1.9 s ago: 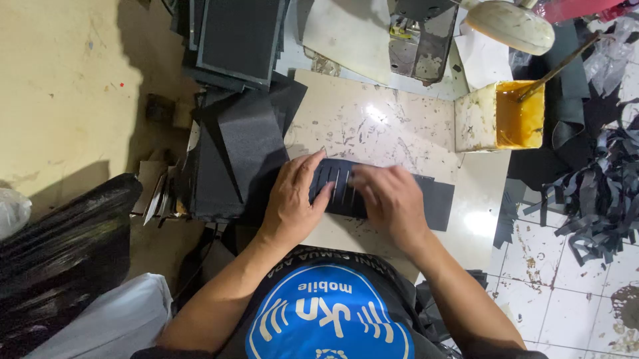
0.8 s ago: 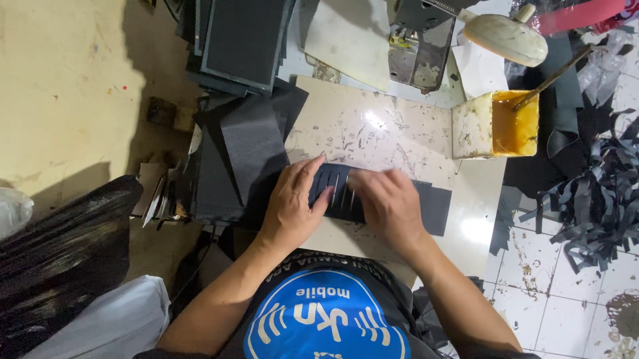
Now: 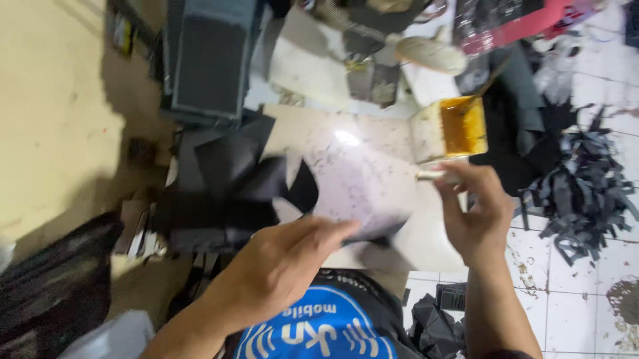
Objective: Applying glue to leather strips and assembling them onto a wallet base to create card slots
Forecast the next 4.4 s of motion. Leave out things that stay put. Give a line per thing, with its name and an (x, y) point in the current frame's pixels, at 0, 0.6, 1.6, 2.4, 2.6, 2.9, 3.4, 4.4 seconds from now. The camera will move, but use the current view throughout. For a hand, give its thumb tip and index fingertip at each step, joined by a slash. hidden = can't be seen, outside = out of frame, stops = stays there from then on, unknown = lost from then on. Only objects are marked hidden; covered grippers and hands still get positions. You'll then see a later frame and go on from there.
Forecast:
black slotted wallet panel with lining: (349, 225) (330, 202) (324, 198) (323, 197) (322, 198) (322, 200) (320, 202) (321, 195)
small white glue applicator: (433, 176) (453, 128) (379, 174) (354, 182) (358, 193) (336, 177) (316, 180) (331, 184)
left hand: (327, 247)/(353, 220) (312, 129)/(317, 101) (295, 151)/(298, 126) (292, 149)/(296, 125) stops
right hand: (443, 178)/(444, 167) (444, 130)/(447, 114) (372, 176)/(371, 156) (352, 182)/(349, 166) (360, 198)/(353, 182) (336, 178)/(330, 163) (314, 180)/(310, 165) (328, 188)/(325, 173)

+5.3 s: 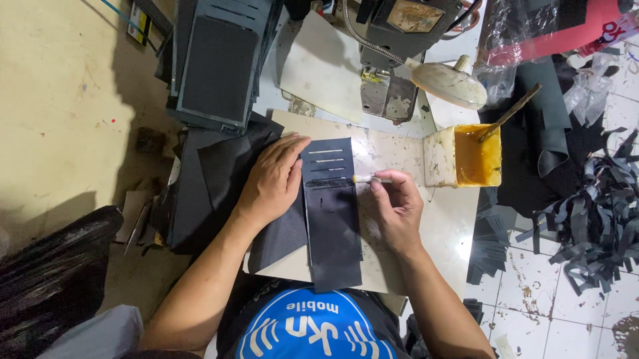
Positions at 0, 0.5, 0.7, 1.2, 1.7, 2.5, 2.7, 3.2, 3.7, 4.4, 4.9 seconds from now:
black slotted wallet panel with lining: (332, 211) (331, 215) (331, 215) (331, 215) (328, 216) (328, 214) (329, 215) (327, 216) (315, 222) stops
left hand: (300, 162)/(311, 139) (286, 155)/(294, 126) (275, 159)/(274, 131) (303, 206)/(305, 177) (319, 228)/(314, 182) (318, 227)/(315, 183) (319, 227)/(316, 183) (318, 228)/(315, 182) (284, 247)/(277, 194) (306, 239)/(309, 238) (303, 241)/(298, 240)
right hand: (374, 182)/(376, 174) (364, 191)/(362, 182) (376, 195)/(370, 183) (371, 204)/(374, 187) (327, 249)/(332, 197) (327, 259)/(331, 212) (328, 258)/(335, 210) (320, 250)/(323, 205) (324, 276)/(319, 237) (345, 250)/(341, 207) (341, 255)/(360, 206)

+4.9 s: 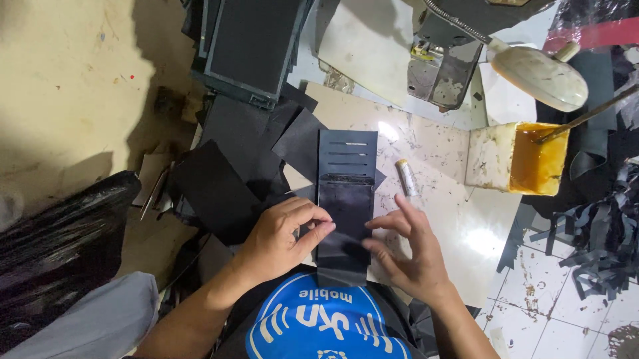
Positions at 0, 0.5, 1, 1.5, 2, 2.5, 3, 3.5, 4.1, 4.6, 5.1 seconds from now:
black slotted wallet panel with lining: (345, 204) (348, 196) (346, 193) (345, 189) (347, 187) (347, 187) (346, 189) (345, 190) (344, 191) (342, 197) (347, 206)
left hand: (332, 227)/(327, 225) (310, 226)/(332, 208) (335, 219)/(328, 219) (328, 186)/(319, 195) (332, 179)/(319, 189) (332, 181)/(319, 192) (331, 182)/(318, 193) (330, 181)/(318, 194) (329, 181)/(316, 194) (327, 183)/(311, 182) (348, 204)/(353, 189)
right hand: (369, 245)/(400, 198) (362, 238)/(375, 193) (372, 219)/(413, 171) (368, 191)/(400, 152) (366, 185)/(395, 146) (366, 184)/(397, 147) (365, 185)/(398, 154) (366, 183)/(393, 153) (367, 184)/(385, 156) (336, 180)/(368, 130) (378, 184)/(419, 142)

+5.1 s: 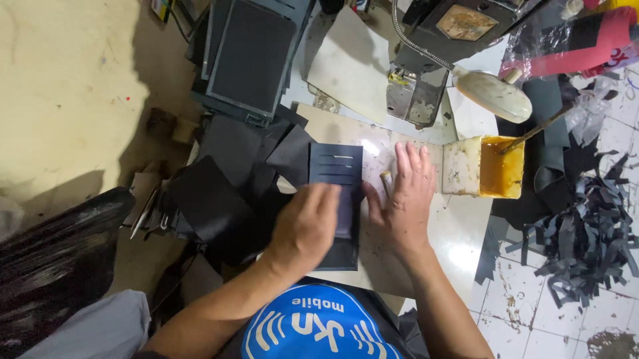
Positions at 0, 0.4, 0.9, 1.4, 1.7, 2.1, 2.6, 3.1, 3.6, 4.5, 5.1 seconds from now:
black slotted wallet panel with lining: (337, 205) (340, 206) (343, 206) (344, 209) (342, 219) (342, 217) (341, 218) (337, 218) (340, 213) stops
left hand: (338, 204)/(342, 189) (342, 226)/(334, 183) (372, 250)/(363, 200) (360, 279)/(368, 236) (308, 233)/(310, 228) (293, 206)/(294, 192) (309, 191)/(304, 163) (322, 198)/(310, 165) (320, 186)/(313, 158) (327, 183)/(315, 151) (325, 185)/(314, 151)
right hand: (365, 185)/(400, 144) (356, 190)/(384, 149) (360, 190)/(376, 147) (374, 193)/(360, 151) (315, 197)/(331, 147) (297, 207)/(315, 159) (306, 209)/(322, 165) (332, 213)/(337, 165) (349, 202)/(335, 160) (357, 196)/(342, 155) (377, 191)/(353, 150)

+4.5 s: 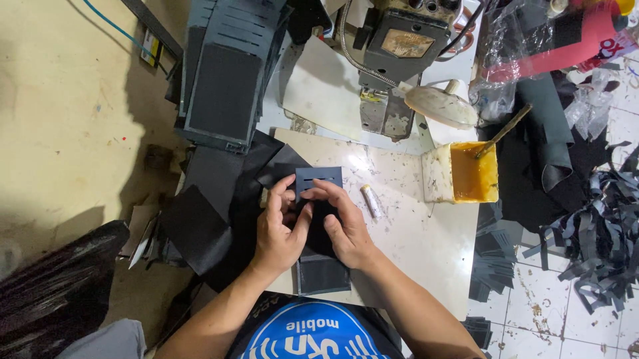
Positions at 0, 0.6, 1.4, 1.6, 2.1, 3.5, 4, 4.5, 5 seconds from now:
black slotted wallet panel with lining: (321, 230) (319, 231) (320, 244) (320, 252) (320, 257) (320, 252) (312, 254) (324, 249) (315, 257)
left hand: (308, 206)/(293, 178) (306, 208)/(291, 178) (311, 214)/(290, 181) (308, 216)/(290, 182) (303, 221)/(283, 189) (296, 204)/(284, 173) (286, 196)/(278, 170) (298, 204)/(285, 168) (301, 208)/(292, 179)
right hand: (329, 218)/(315, 180) (347, 211)/(325, 174) (370, 220)/(345, 177) (372, 227)/(348, 184) (404, 265)/(383, 219) (290, 303)/(291, 243) (303, 257)/(303, 217) (265, 263)/(277, 210) (292, 268)/(296, 227)

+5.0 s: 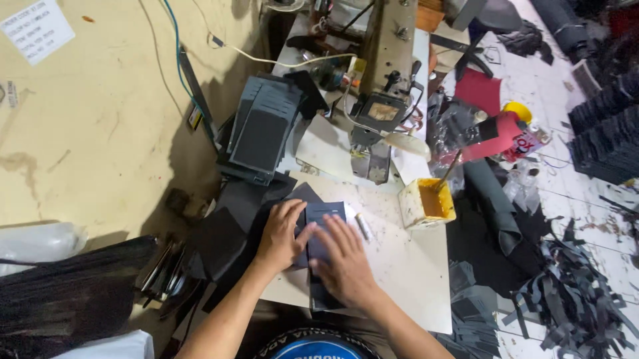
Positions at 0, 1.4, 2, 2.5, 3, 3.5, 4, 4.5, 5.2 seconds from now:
black slotted wallet panel with lining: (327, 255) (336, 210) (341, 237) (337, 232) (332, 229) (324, 228) stops
small white glue applicator: (363, 226) (420, 217) (468, 192) (441, 184) (443, 184) (393, 206) (355, 204) (349, 216) (351, 224)
left hand: (313, 222)/(304, 203) (314, 214)/(313, 189) (352, 241)/(354, 206) (345, 256)/(348, 215) (343, 253)/(344, 216) (346, 241)/(342, 216) (340, 236)/(336, 214) stops
right hand: (310, 262)/(313, 227) (427, 232)/(426, 224) (474, 193)/(477, 183) (443, 184)/(444, 177) (445, 179)/(446, 175) (391, 210)/(393, 196) (356, 207)/(355, 198) (352, 219)/(349, 212) (355, 227)/(350, 217)

